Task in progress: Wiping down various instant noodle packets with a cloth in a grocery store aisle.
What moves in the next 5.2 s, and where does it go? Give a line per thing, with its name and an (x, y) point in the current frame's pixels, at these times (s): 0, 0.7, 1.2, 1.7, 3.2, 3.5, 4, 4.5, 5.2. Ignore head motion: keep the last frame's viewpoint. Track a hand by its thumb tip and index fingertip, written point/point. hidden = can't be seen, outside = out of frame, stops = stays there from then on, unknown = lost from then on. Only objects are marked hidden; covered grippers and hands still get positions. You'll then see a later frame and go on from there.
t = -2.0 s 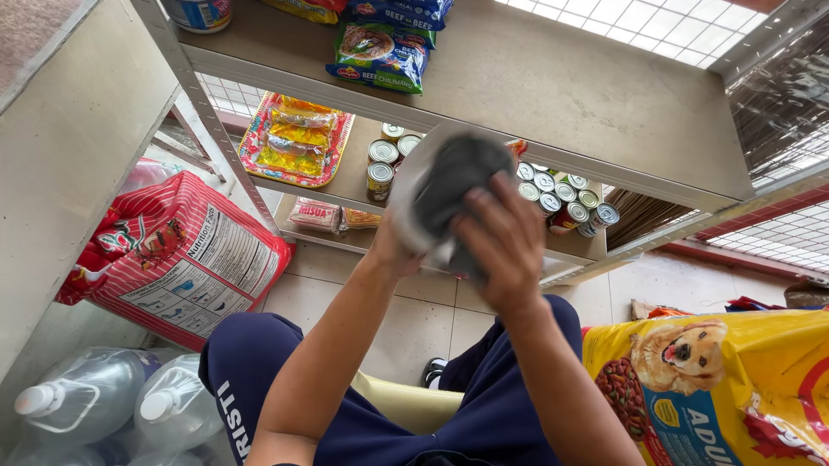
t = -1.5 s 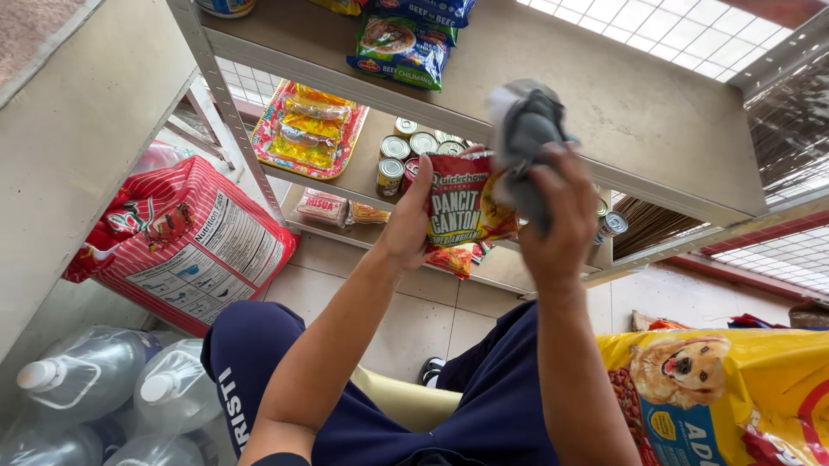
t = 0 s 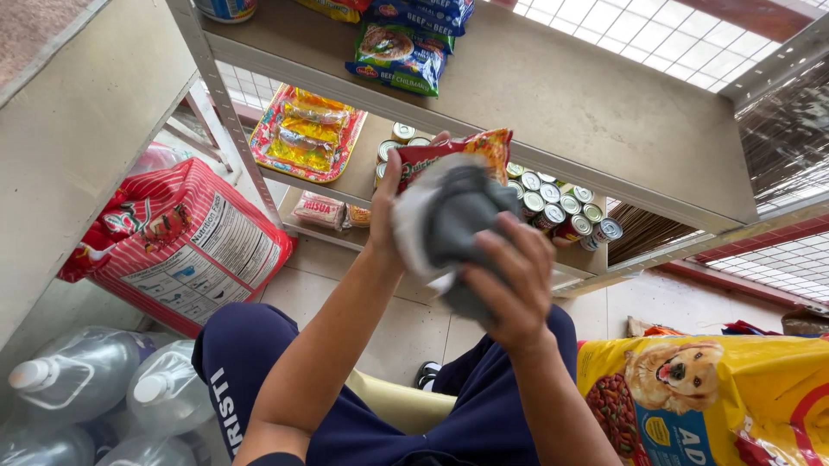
gray and white cloth: (453, 230) (498, 189) (547, 173) (504, 199) (445, 237) (515, 220) (506, 226) (464, 240) (487, 278)
red Pancit Canton noodle packet: (451, 162) (432, 203) (468, 201) (446, 207) (474, 163) (446, 194) (441, 193) (379, 133) (300, 57)
left hand: (388, 151)/(447, 135) (362, 160)/(416, 163) (411, 161)/(466, 146) (410, 165)/(468, 157) (383, 160)/(432, 163) (379, 153)/(436, 157) (389, 157)/(444, 147) (397, 160)/(445, 170) (291, 77)/(295, 61)
right hand: (462, 286)/(458, 269) (514, 209)/(501, 181) (558, 204)/(550, 165) (501, 230)/(504, 203) (447, 278)/(431, 253) (525, 259)/(515, 226) (492, 273)/(499, 239) (488, 264)/(452, 242) (487, 291)/(482, 263)

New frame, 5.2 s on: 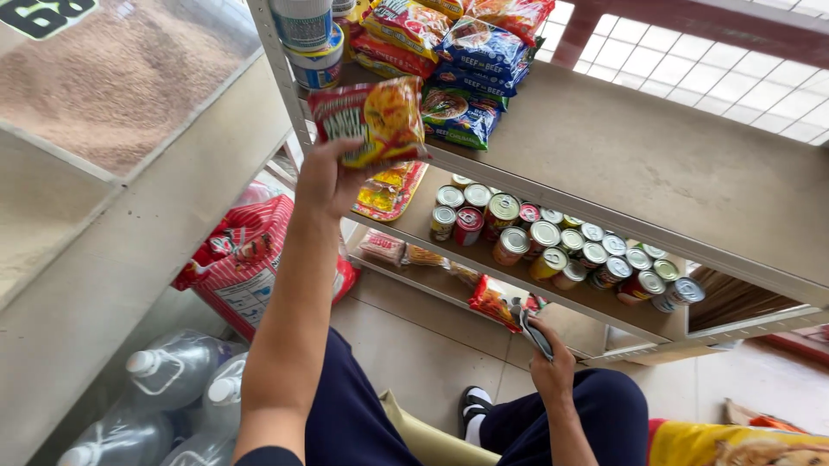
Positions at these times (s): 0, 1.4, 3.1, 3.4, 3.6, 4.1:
gray and white cloth: (535, 335) (511, 329) hidden hidden hidden (511, 303)
red Pancit Canton noodle packet: (369, 122) (368, 92) stops
left hand: (355, 142)/(362, 128) (470, 120)/(457, 74) outside outside outside unknown
right hand: (534, 349)/(530, 319) (510, 344)/(509, 318) unknown

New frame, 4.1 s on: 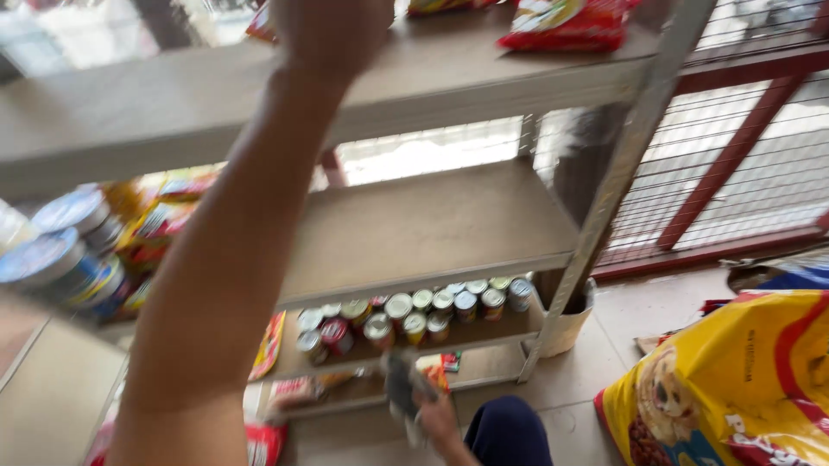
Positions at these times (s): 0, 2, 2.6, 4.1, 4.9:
gray and white cloth: (404, 386) (370, 322) (288, 367) (292, 332) (287, 373)
red Pancit Canton noodle packet: hidden (274, 347) (251, 352) (297, 361) (270, 375)
right hand: (417, 398)/(413, 384) (372, 374)/(366, 349) (295, 393)/(278, 384) (301, 364)/(286, 354) (297, 411)/(282, 406)

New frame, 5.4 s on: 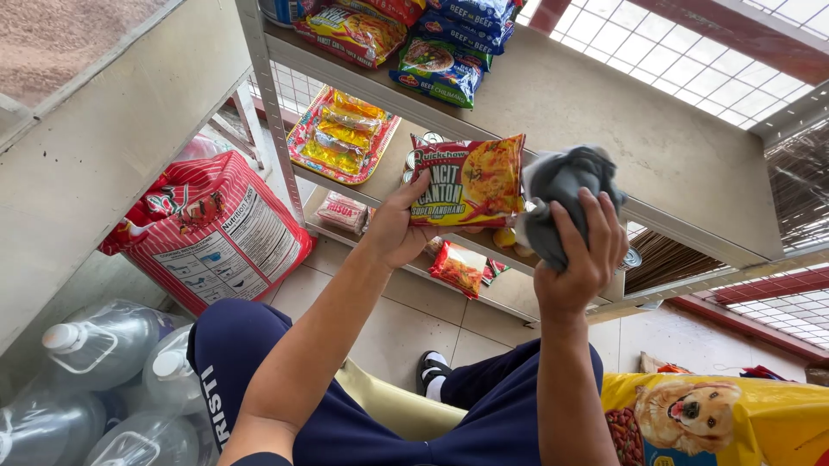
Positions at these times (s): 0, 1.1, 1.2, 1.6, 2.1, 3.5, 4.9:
gray and white cloth: (567, 197) (475, 169) (541, 159) (567, 161) (510, 205) (470, 207) (489, 213)
red Pancit Canton noodle packet: (468, 181) (476, 198) (477, 199) (478, 196) (456, 185) (501, 167) (453, 175)
left hand: (426, 169)/(447, 170) (442, 196)/(457, 175) (446, 198)/(458, 181) (446, 192)/(454, 177) (430, 177)/(446, 170) (420, 186)/(436, 179) (419, 171)/(433, 169)
right hand: (552, 228)/(536, 212) (490, 201)/(474, 192) (531, 184)/(517, 164) (562, 186)/(548, 162) (500, 242)/(487, 225) (485, 236)/(464, 220) (492, 243)/(477, 234)

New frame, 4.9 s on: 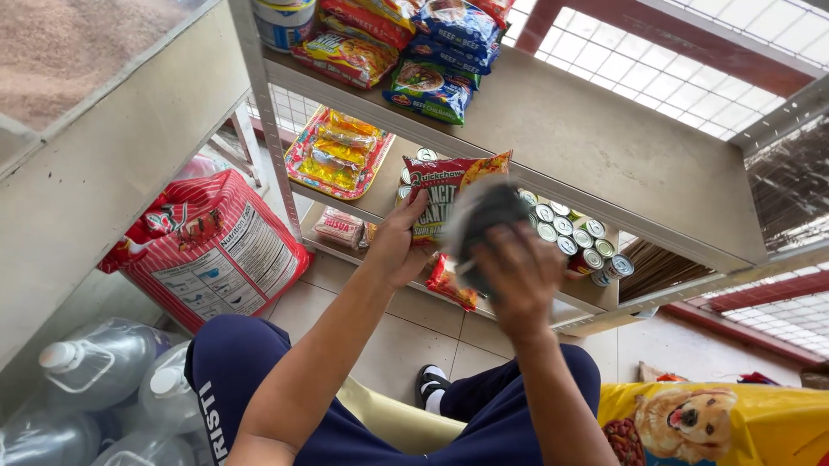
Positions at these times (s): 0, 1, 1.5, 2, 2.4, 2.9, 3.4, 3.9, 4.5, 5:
gray and white cloth: (487, 230) (475, 232) (490, 280) (417, 252) (431, 237) (423, 236) (459, 203) (465, 233) (507, 244) (497, 264)
red Pancit Canton noodle packet: (451, 194) (439, 205) (434, 194) (474, 203) (487, 194) (487, 202) (416, 228) (433, 204) (436, 202) (443, 202)
left hand: (418, 191)/(431, 188) (419, 196)/(440, 195) (384, 176)/(428, 173) (376, 180)/(440, 181) (368, 192)/(432, 186) (371, 189)/(451, 196) (362, 184)/(449, 187) (366, 190)/(447, 193) (351, 176)/(430, 174) (368, 178)/(429, 178)
right hand: (491, 260)/(476, 251) (475, 259)/(469, 240) (501, 291)/(505, 287) (431, 287)/(410, 272) (455, 263)/(430, 249) (440, 261)/(417, 256) (470, 241)/(451, 233) (463, 268)/(453, 261) (498, 290)/(481, 269) (490, 300)/(475, 286)

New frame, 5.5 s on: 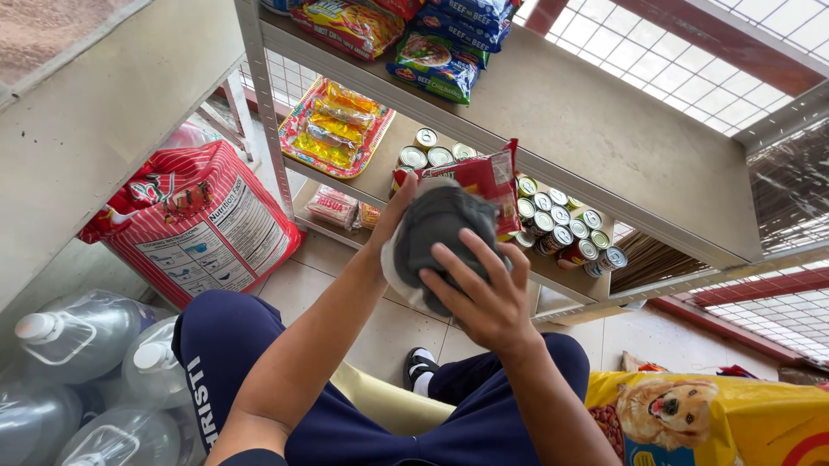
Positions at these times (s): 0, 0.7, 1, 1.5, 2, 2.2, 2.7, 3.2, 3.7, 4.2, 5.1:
gray and white cloth: (438, 243) (538, 195) (509, 193) (542, 202) (491, 213) (484, 210) (523, 167) (526, 167) (470, 195) (442, 200) (460, 180)
red Pancit Canton noodle packet: (473, 188) (448, 197) (439, 200) (446, 197) (423, 203) (425, 203) (436, 183) (444, 188) (405, 199) (500, 159) (413, 158)
left hand: (402, 176)/(462, 192) (381, 165)/(446, 172) (385, 175)/(440, 179) (411, 198)/(433, 191) (384, 168)/(444, 175) (395, 174)/(442, 183) (435, 213)/(438, 185) (433, 222)/(436, 201) (427, 220)/(434, 193) (428, 212)/(430, 186) (406, 182)/(406, 161)
right hand: (455, 279)/(435, 265) (529, 224)/(509, 205) (512, 229)/(492, 216) (529, 229)/(511, 214) (493, 249)/(472, 238) (488, 244)/(468, 236) (493, 192)/(493, 184) (498, 186)/(502, 178) (468, 212)/(470, 203) (439, 233)/(436, 222) (467, 218)/(454, 211)

